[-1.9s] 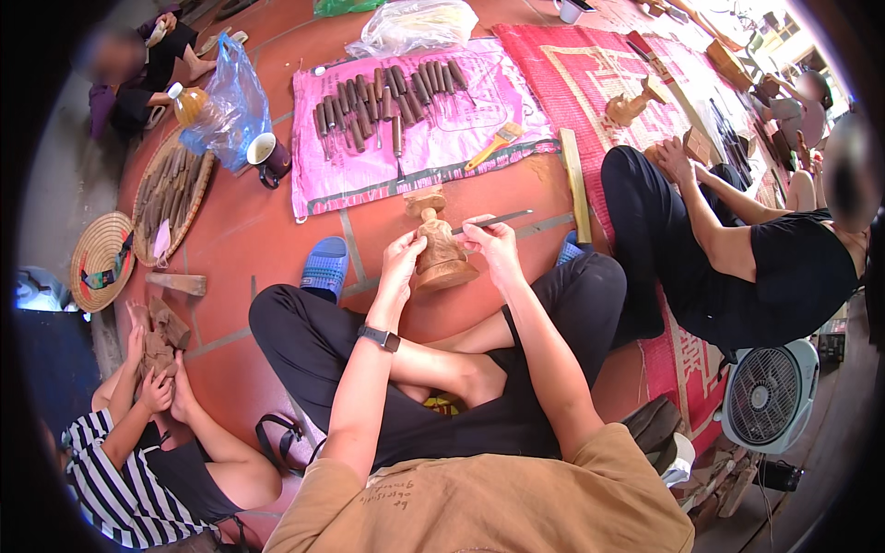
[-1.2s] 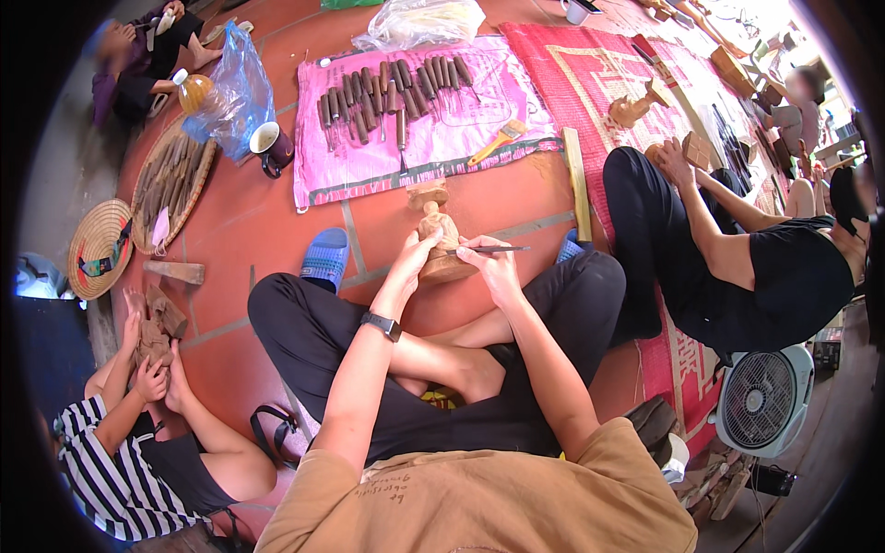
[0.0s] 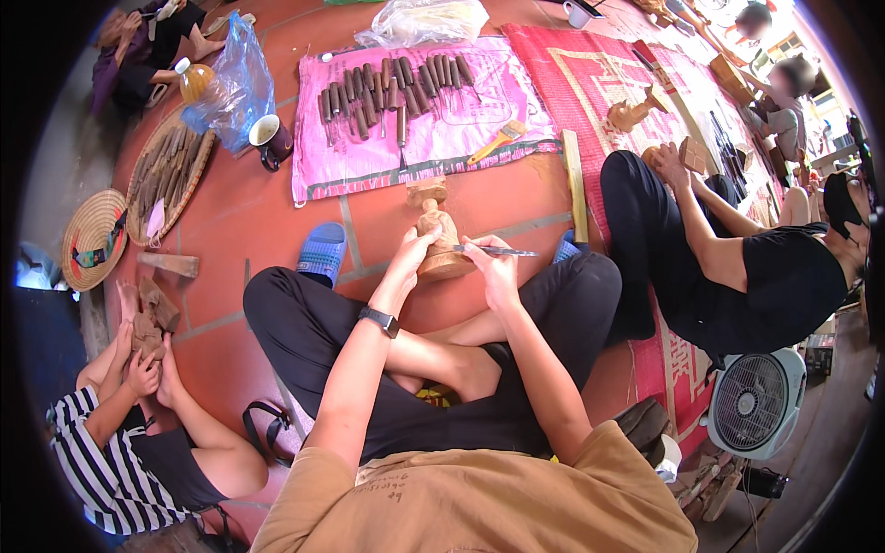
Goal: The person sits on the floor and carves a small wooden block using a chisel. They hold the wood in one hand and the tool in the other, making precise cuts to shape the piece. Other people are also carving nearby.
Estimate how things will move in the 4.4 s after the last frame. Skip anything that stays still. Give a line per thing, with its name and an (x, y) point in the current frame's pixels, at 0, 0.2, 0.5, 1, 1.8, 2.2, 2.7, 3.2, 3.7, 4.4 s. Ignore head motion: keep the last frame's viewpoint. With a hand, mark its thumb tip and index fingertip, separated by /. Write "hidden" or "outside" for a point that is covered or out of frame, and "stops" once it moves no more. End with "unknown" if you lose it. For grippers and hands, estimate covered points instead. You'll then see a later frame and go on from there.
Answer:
thin metal carving chisel: (495, 250) (502, 252) (500, 253) (490, 254) (556, 236) (495, 238) (468, 247) (460, 249) (474, 241) (470, 247)
left hand: (437, 225)/(441, 224) (437, 226)/(439, 224) (436, 226)/(439, 224) (435, 224)/(436, 223) (429, 226)/(429, 224) (420, 220)/(433, 223) (435, 226)/(438, 227) stops
right hand: (468, 247)/(471, 247) (472, 247)/(476, 247) (473, 248)/(476, 248) (467, 247)/(471, 248) (531, 231)/(533, 234) (465, 233)/(469, 234) (443, 253)/(446, 252) (439, 253)/(447, 253) (448, 248)/(453, 248) (449, 250)/(453, 252)

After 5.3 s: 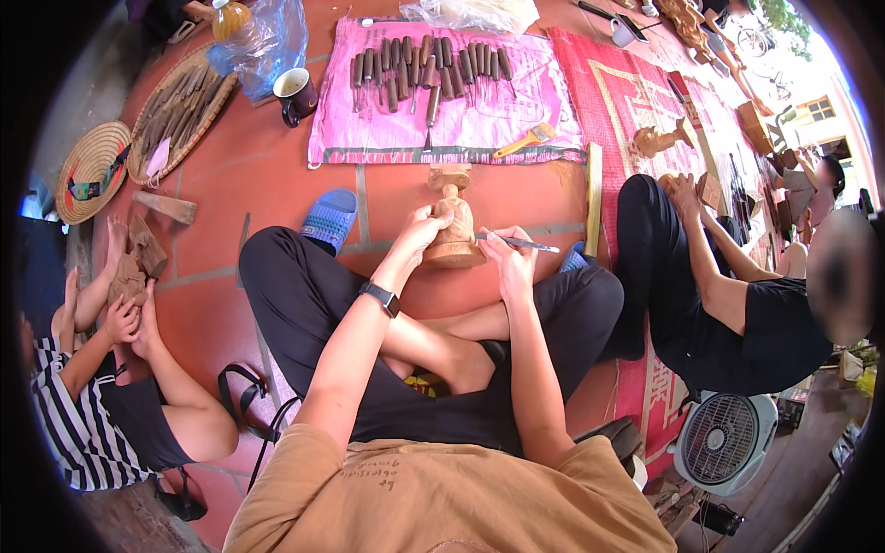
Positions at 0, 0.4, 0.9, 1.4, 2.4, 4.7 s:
thin metal carving chisel: (517, 242) (479, 241) (488, 239) (472, 238) (487, 234) (482, 240)
right hand: (486, 235)/(490, 237) (455, 239)/(461, 240) (464, 234)/(470, 238) (453, 236)/(459, 236) (461, 232)/(469, 235) (460, 236)/(466, 236)

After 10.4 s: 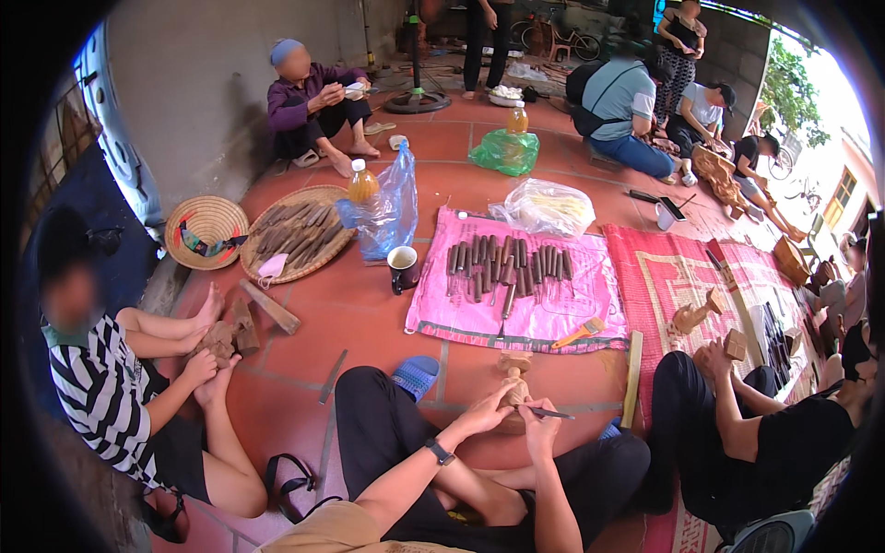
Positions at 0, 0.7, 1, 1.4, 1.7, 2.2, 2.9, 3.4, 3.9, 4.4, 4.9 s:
left hand: (514, 407)/(513, 378) (516, 426)/(508, 383) stops

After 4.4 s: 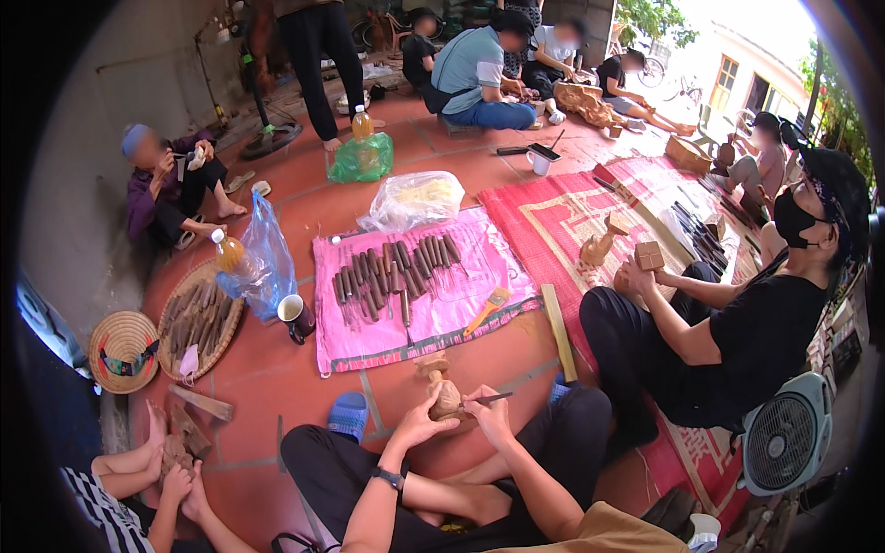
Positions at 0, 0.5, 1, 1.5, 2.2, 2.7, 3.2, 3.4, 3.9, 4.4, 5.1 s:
thin metal carving chisel: (487, 398) (482, 400) (485, 400) (471, 408) (477, 405) (487, 396) (478, 399) (489, 393) (478, 397) (493, 394) (481, 403)

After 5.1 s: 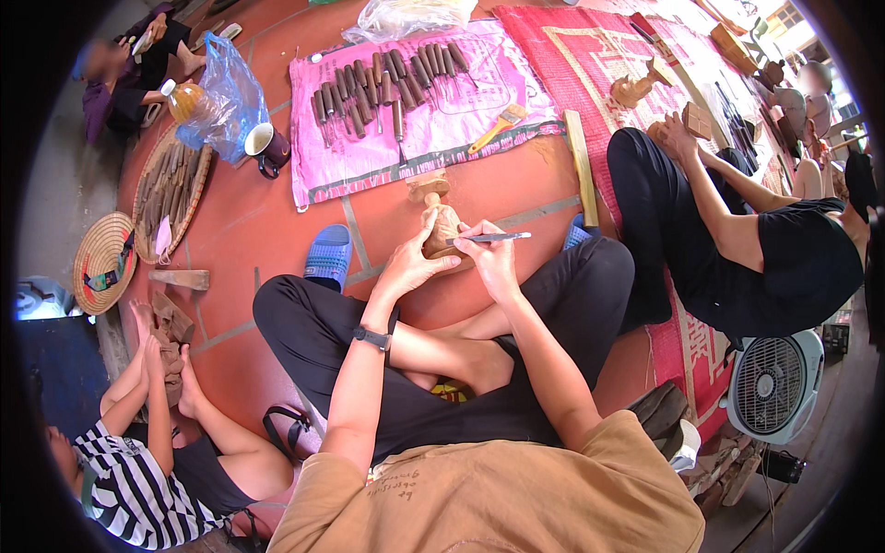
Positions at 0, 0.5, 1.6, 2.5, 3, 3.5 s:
thin metal carving chisel: (488, 238) (499, 236) (504, 223) (507, 231) (498, 240) (502, 239)
right hand: (458, 241)/(464, 243) (470, 236)/(477, 239) (478, 221)/(485, 226) (483, 228)/(485, 228) (476, 239)/(478, 234) (482, 239)/(484, 236)

